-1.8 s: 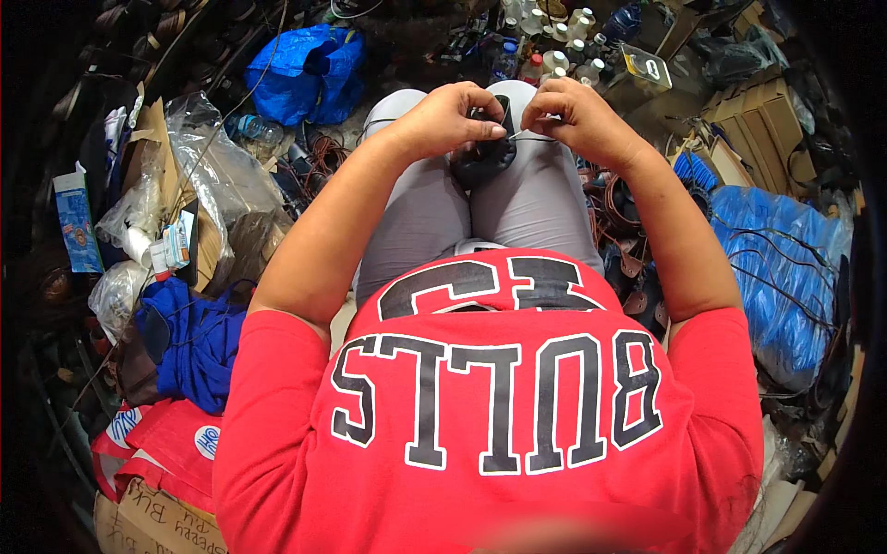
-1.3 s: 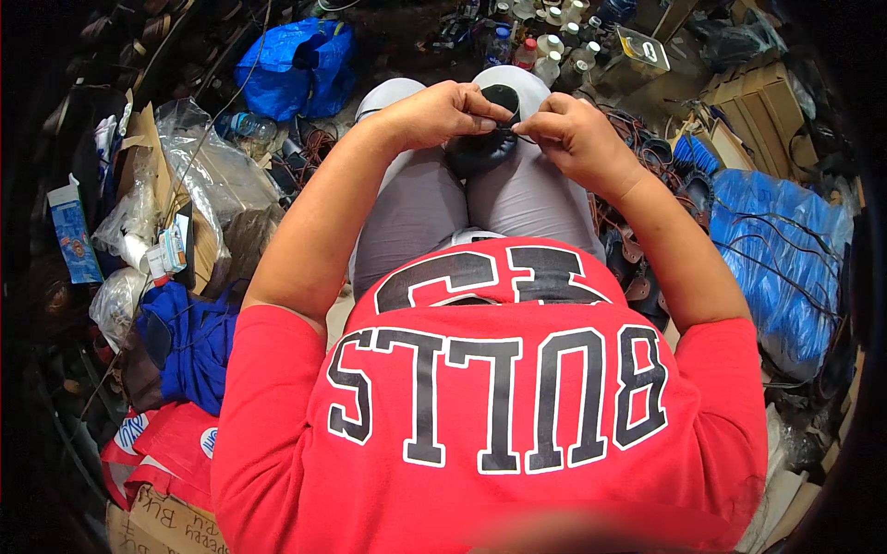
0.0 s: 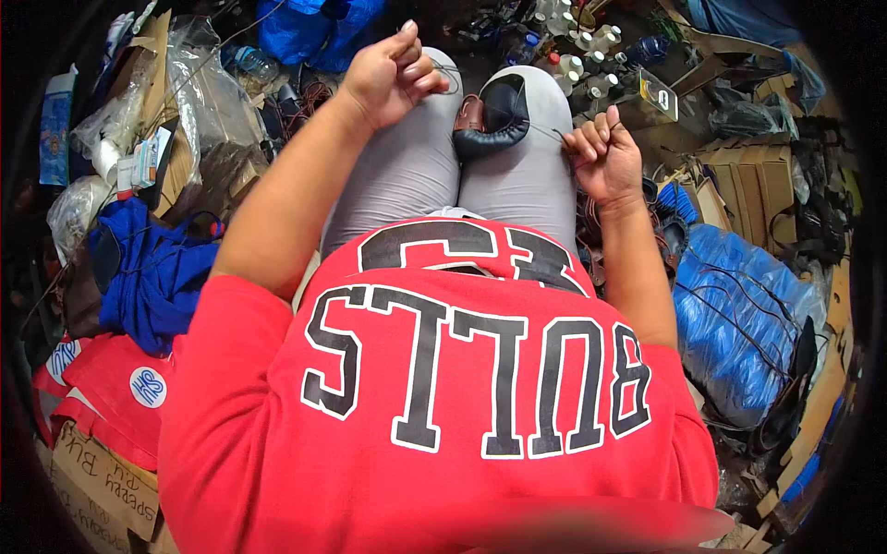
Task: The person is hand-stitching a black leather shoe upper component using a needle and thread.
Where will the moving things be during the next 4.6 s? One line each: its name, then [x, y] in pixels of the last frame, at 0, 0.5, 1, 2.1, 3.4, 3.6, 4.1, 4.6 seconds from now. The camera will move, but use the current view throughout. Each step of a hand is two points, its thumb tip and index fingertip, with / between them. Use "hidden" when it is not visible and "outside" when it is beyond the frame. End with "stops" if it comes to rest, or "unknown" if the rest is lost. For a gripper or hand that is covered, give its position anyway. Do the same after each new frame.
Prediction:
black leather shoe upper: [493, 119] [511, 116] [509, 122] [504, 127] [493, 123] [496, 123] stops
black thread with needles: [546, 132] [552, 132] [548, 148] [543, 140] [524, 125] [505, 120] [533, 139] [536, 141]
left hand: [410, 20]/[400, 58] [495, 147]/[496, 124] [486, 149]/[489, 128] [521, 116]/[533, 113] [494, 90]/[518, 86] [468, 115]/[488, 108] [482, 122]/[499, 113] [482, 120]/[500, 115]
right hand: [616, 109]/[606, 138] [516, 104]/[518, 74] [521, 103]/[530, 123] [561, 153]/[549, 136] [539, 139]/[536, 123] [540, 152]/[531, 133] [552, 138]/[536, 125] [565, 142]/[535, 124]

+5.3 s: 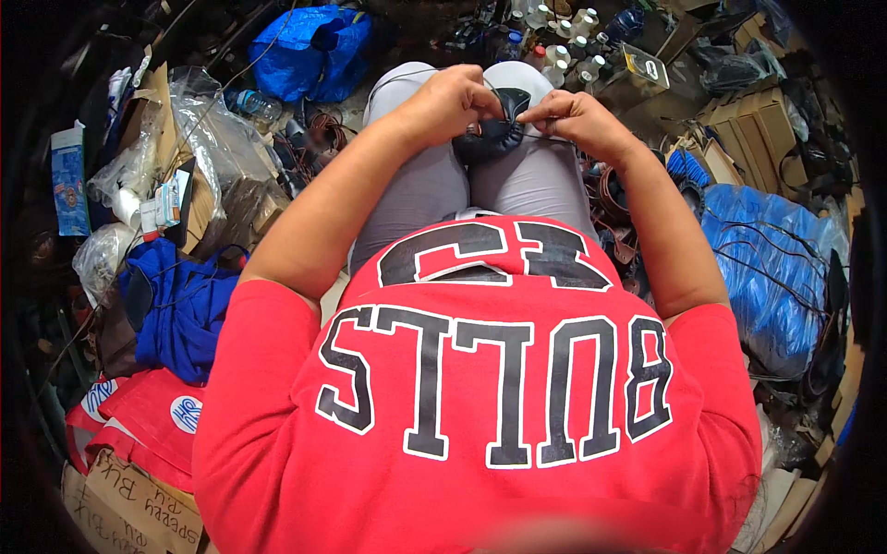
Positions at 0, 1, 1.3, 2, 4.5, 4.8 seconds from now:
black thread with needles: [514, 122] [506, 116] [526, 121] [541, 134] [542, 125] [542, 125]
left hand: [482, 118]/[499, 115] [482, 114]/[476, 111] [486, 120]/[489, 113] [494, 117]/[496, 114] [430, 96]/[437, 65] [508, 116]/[505, 101]
right hand: [542, 129]/[520, 118] [529, 116]/[539, 117] [541, 124]/[536, 113] [566, 110]/[562, 103] [597, 123]/[583, 102] [551, 107]/[541, 103]

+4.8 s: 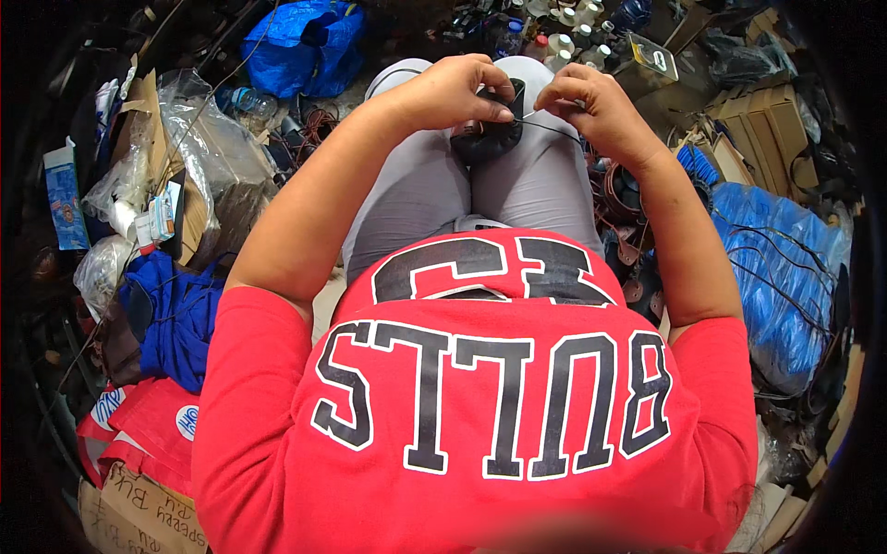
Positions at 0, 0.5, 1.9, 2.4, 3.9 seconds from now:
black thread with needles: [543, 127] [534, 125] [543, 136] [548, 109] [370, 138]
left hand: [506, 119]/[503, 102] [511, 120]/[510, 110] [478, 122]/[472, 103] [486, 125]/[485, 113] [487, 172]/[483, 145]
right hand: [553, 109]/[542, 105] [550, 119]/[536, 113] [545, 118]/[540, 118] [606, 65]/[585, 71] [508, 118]/[530, 127]

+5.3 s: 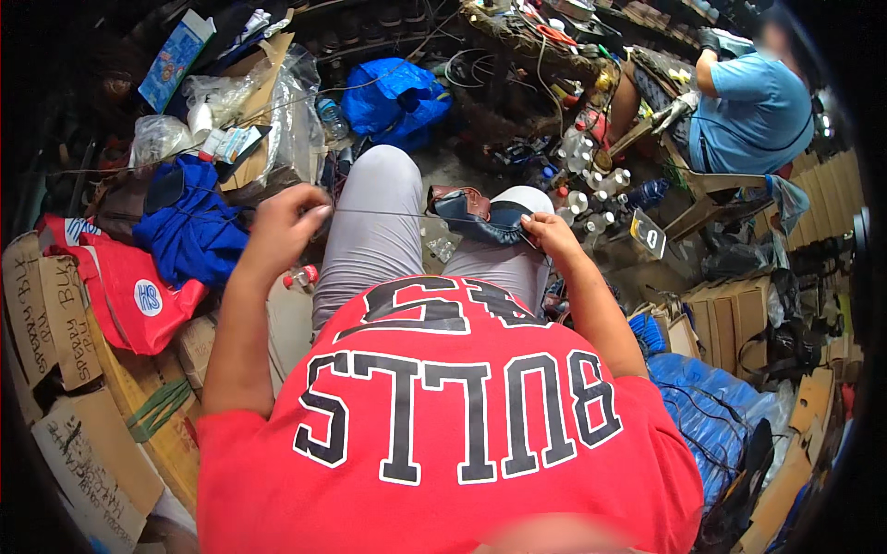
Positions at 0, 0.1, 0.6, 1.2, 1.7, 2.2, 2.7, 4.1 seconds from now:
black thread with needles: [381, 213] [366, 222] [409, 231] [417, 237] [517, 218] [514, 231] [514, 234] [467, 212]
left hand: [324, 214]/[323, 207] [276, 229]/[275, 225] [449, 246]/[455, 227] [498, 199]/[503, 193] [503, 209]/[501, 201] [498, 210]/[507, 213] [502, 214]/[511, 214] [451, 205]/[473, 200]
right hand: [520, 218]/[524, 234] [520, 216]/[524, 232] [514, 216]/[522, 232] [503, 225]/[510, 237] [546, 225]/[546, 228] [525, 227]/[518, 219] [521, 227]/[517, 218] [513, 245]/[508, 225]

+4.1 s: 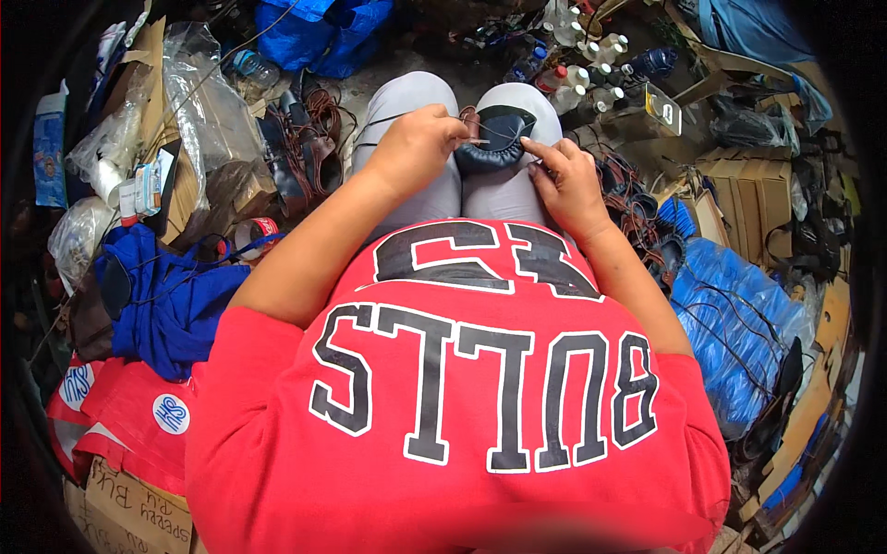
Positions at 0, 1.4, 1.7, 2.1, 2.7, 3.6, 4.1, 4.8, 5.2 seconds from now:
black thread with needles: [471, 140] [522, 135] [514, 139] [528, 139] [530, 144] [535, 153] [535, 145] [540, 157] [534, 145]
left hand: [447, 136]/[475, 123] [498, 136]/[506, 125] [508, 138]/[507, 131] [493, 136]/[495, 134] [495, 132]/[495, 128] [506, 115]/[515, 151] [165, 99]/[162, 86] [357, 88]/[363, 78] [507, 134]/[505, 124]
right hand: [538, 168]/[527, 145] [532, 148]/[524, 132] [528, 143]/[528, 139] [536, 149]/[536, 147] [553, 128]/[555, 122] [576, 74]/[549, 102] [727, 214]/[730, 203] [616, 158]/[606, 150] [540, 140]/[534, 129]

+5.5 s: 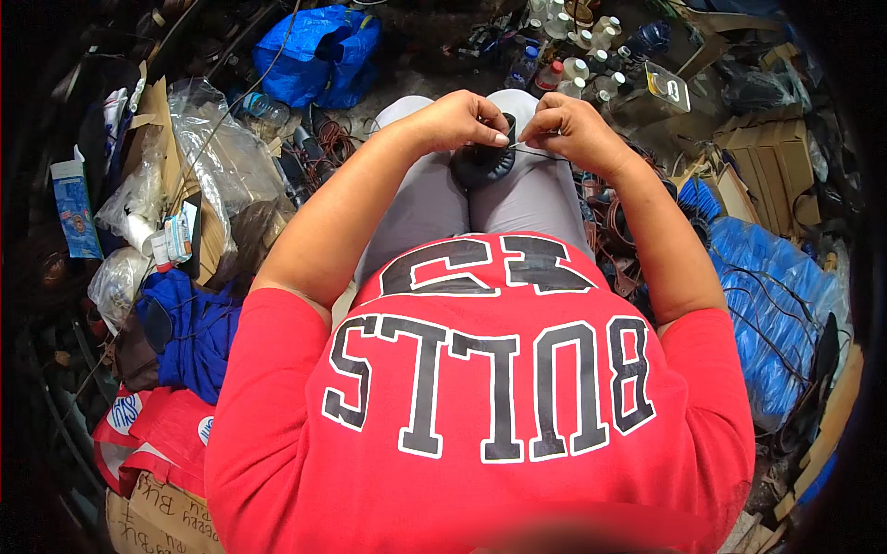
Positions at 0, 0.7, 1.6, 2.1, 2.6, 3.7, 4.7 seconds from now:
black leather shoe upper: [484, 157] [486, 156] [489, 157] [490, 163] [490, 148] [501, 144] [497, 162]
black thread with needles: [532, 151] [527, 149] [524, 153] [501, 149] [479, 146] [390, 148] [542, 170]
left hand: [504, 145]/[503, 137] [509, 145]/[511, 140] [503, 152]/[515, 146] [498, 157]/[512, 152] [450, 160]/[455, 136] [483, 182]/[491, 157] [523, 151]/[520, 137]
right hand: [536, 144]/[527, 137] [535, 156]/[526, 145] [533, 165]/[524, 152] [535, 153]/[530, 150] [536, 152]/[533, 144] [509, 134]/[512, 113] [558, 183]/[581, 200]

